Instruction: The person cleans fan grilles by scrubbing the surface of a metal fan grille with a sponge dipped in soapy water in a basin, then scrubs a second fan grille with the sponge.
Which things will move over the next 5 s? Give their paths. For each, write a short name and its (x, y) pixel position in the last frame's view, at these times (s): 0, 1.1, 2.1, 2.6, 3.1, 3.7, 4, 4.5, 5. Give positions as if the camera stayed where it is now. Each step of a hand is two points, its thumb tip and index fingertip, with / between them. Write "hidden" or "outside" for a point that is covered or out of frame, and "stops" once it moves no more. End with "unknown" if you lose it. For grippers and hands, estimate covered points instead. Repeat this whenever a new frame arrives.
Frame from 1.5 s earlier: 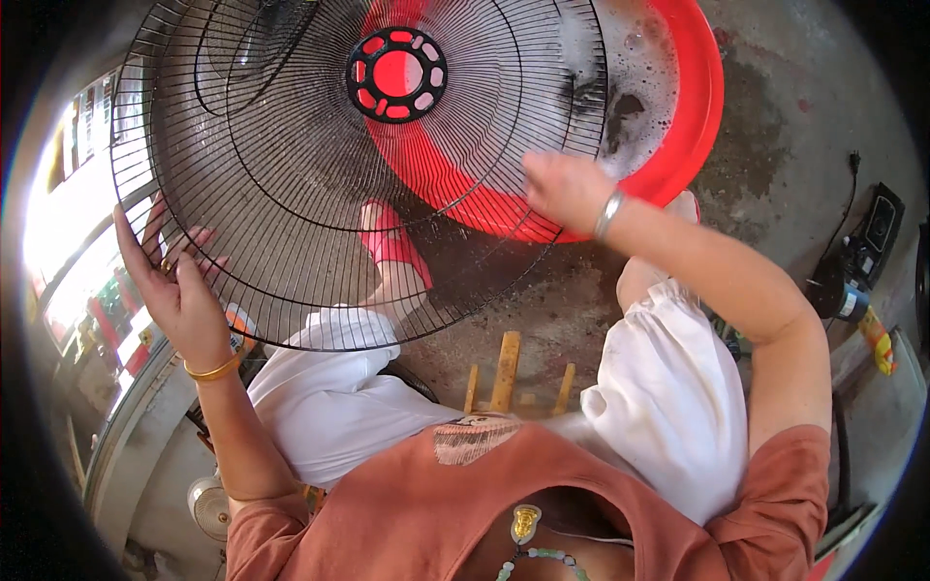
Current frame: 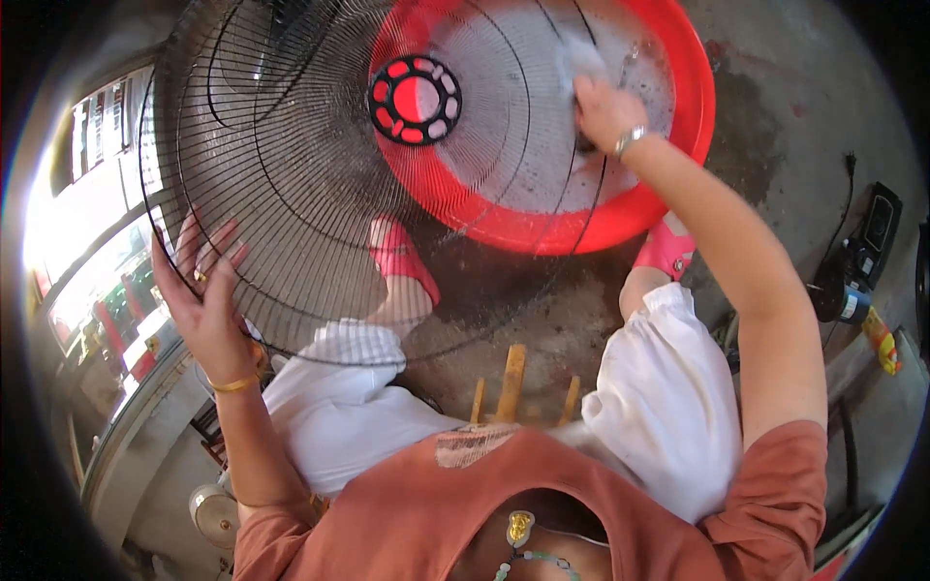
black wire fan grille with round hub: (400, 109) (396, 107) (387, 81) (377, 69) (385, 91) (390, 86) (385, 101) (382, 98) (380, 88)
gray steel wool sponge: (583, 73) (572, 102) (514, 185) (553, 109) (549, 165) outside (567, 102) (566, 125) (483, 7)
left hand: (220, 264)/(167, 225) (224, 284)/(165, 231) (207, 269)/(145, 225) (200, 272)/(137, 228) (207, 282)/(149, 226) (209, 278)/(149, 221) (206, 281)/(152, 221) (209, 277)/(156, 216) (210, 282)/(150, 224)
right hand: (582, 104)/(581, 98) (561, 119)/(567, 110) (511, 201)/(507, 173) (561, 113)/(549, 110) (564, 167)/(543, 147) outside (583, 117)/(574, 111) (583, 127)/(561, 122) (511, 19)/(491, 2)

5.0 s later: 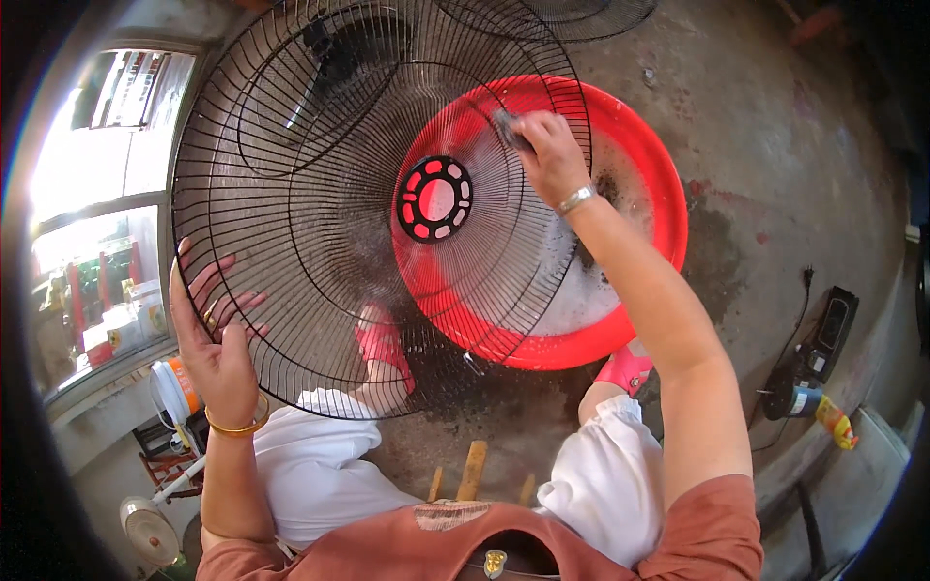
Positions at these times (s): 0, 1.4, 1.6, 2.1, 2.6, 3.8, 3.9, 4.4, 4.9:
black wire fan grille with round hub: (416, 199) (419, 221) (419, 219) (412, 225) (429, 225) (437, 230) (432, 235) (441, 240) (431, 234)
gray steel wool sponge: (511, 131) (520, 201) (533, 195) (515, 216) (496, 105) (450, 123) (438, 116) (443, 112) (463, 318)
left hand: (227, 327)/(179, 248) (226, 320)/(189, 244) (223, 321)/(186, 247) (231, 319)/(193, 243) (245, 318)/(211, 238) (248, 322)/(217, 243) (249, 321)/(218, 240) (254, 324)/(226, 242) (252, 322)/(225, 244)
right hand: (532, 147)/(519, 128) (523, 212)/(522, 198) (529, 211)/(521, 192) (509, 235)/(509, 209) (496, 122)/(494, 105) (440, 160)/(438, 142) (435, 134)/(437, 117) (431, 132)/(435, 117) (478, 312)/(463, 300)

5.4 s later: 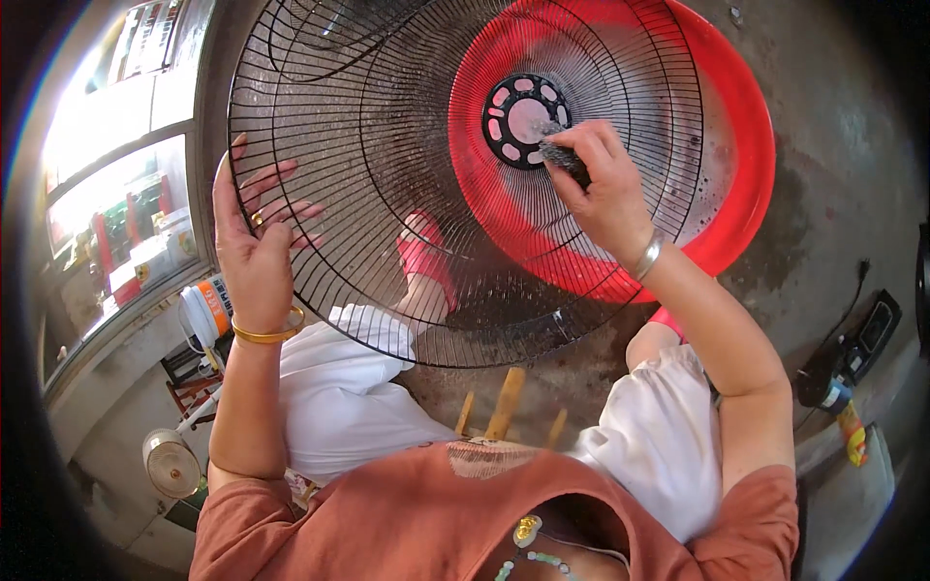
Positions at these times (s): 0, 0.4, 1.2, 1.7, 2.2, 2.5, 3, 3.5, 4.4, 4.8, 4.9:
black wire fan grille with round hub: (503, 132) (500, 127) (508, 121) (512, 116) (423, 71) outside outside outside (606, 125) (611, 135) (612, 136)
gray steel wool sponge: (561, 154) (627, 187) (573, 137) (571, 129) (727, 131) (712, 149) (642, 157) (708, 182) (720, 140) (641, 151) (618, 159)
left hand: (279, 224)/(245, 140) (272, 228)/(230, 145) (276, 216)/(242, 136) (287, 207)/(248, 137) (184, 189)/(175, 153) (110, 216)/(89, 182) (111, 196)/(87, 161) (156, 167)/(108, 121) (617, 342)/(647, 325) (552, 171)/(553, 122) (554, 170)/(553, 120)
right hand: (562, 163)/(569, 139) (612, 201)/(616, 185) (572, 150)/(578, 128) (573, 149)/(579, 120) (716, 127)/(723, 118) (698, 151)/(707, 139) (649, 168)/(641, 147) (695, 187)/(702, 161) (711, 150)/(721, 105) (645, 164)/(638, 132) (621, 173)/(611, 145)

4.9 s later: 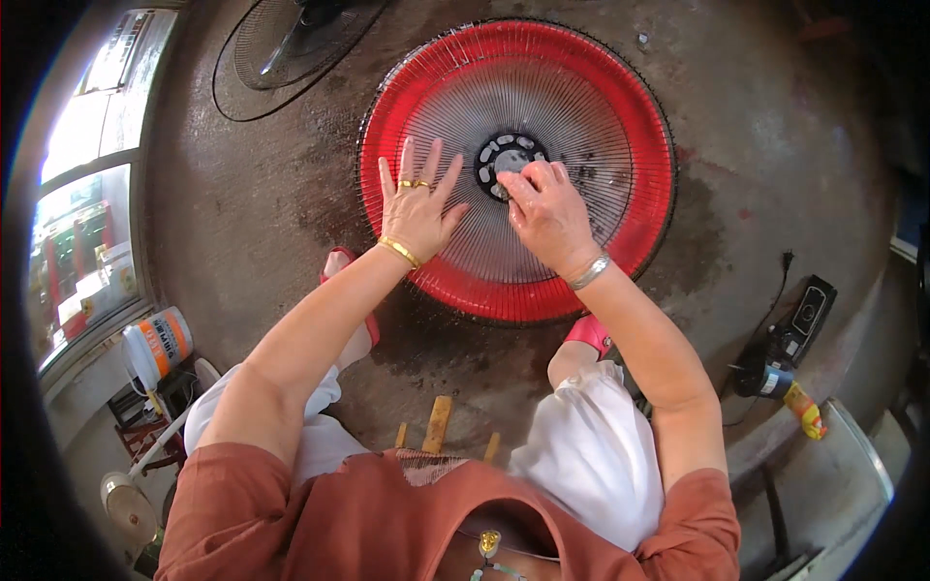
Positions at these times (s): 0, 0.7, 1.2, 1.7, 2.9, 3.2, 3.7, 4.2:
gray steel wool sponge: (517, 189) (559, 167) (537, 187) (553, 171) (576, 199) (564, 179) (566, 180) (651, 171)
right hand: (521, 202)/(509, 176) (566, 170)/(562, 158) (525, 198)/(530, 178) (557, 180)/(556, 161) (579, 207)/(575, 203) (573, 189)/(563, 174) (584, 189)/(579, 177) (641, 188)/(650, 169)

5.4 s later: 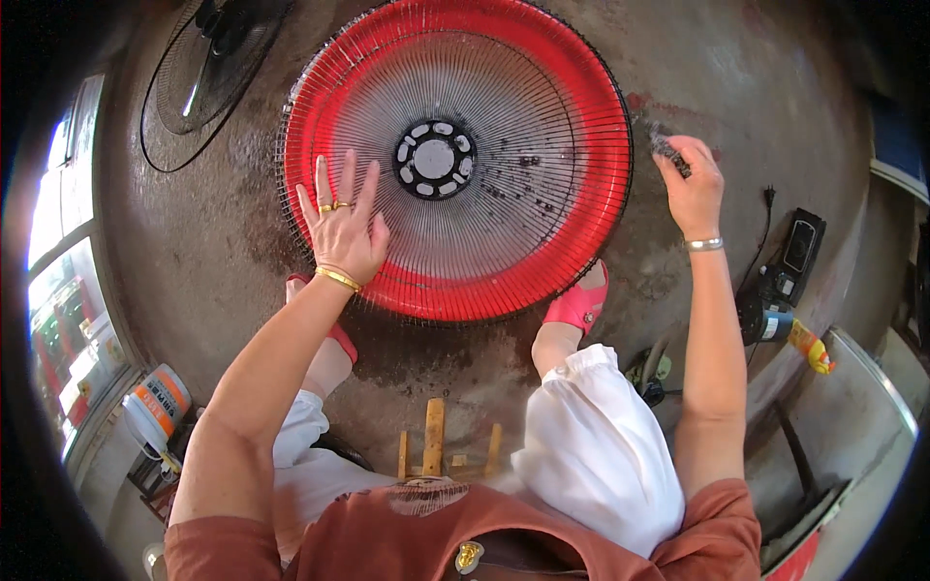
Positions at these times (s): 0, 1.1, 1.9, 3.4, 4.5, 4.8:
gray steel wool sponge: (668, 151) (560, 147) (620, 122) (500, 183) (550, 173) (536, 205)
right hand: (657, 153)/(660, 138) (577, 154)/(564, 138) (617, 149)/(607, 126) (528, 178)/(506, 166) (565, 179)/(537, 158) (550, 209)/(526, 193)

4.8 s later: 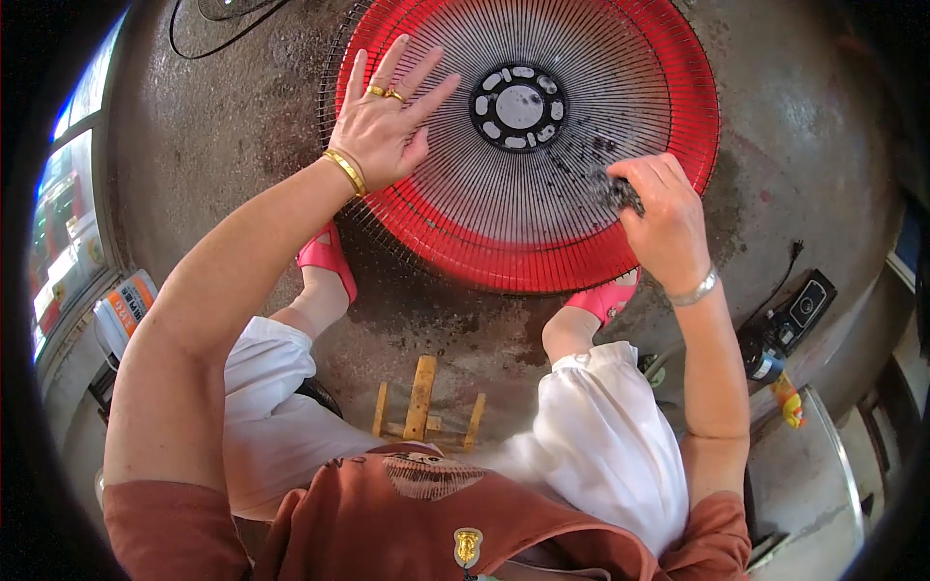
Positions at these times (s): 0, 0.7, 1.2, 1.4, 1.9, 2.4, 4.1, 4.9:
gray steel wool sponge: (618, 192) (580, 162) (580, 163) (572, 156) (632, 190) (686, 204) (652, 220) (604, 217)
right hand: (628, 201)/(613, 177) (594, 171)/(584, 161) (591, 170)/(584, 167) (583, 160)/(575, 152) (636, 194)/(627, 178) (688, 212)/(686, 198) (656, 222)/(662, 188) (602, 212)/(588, 183)

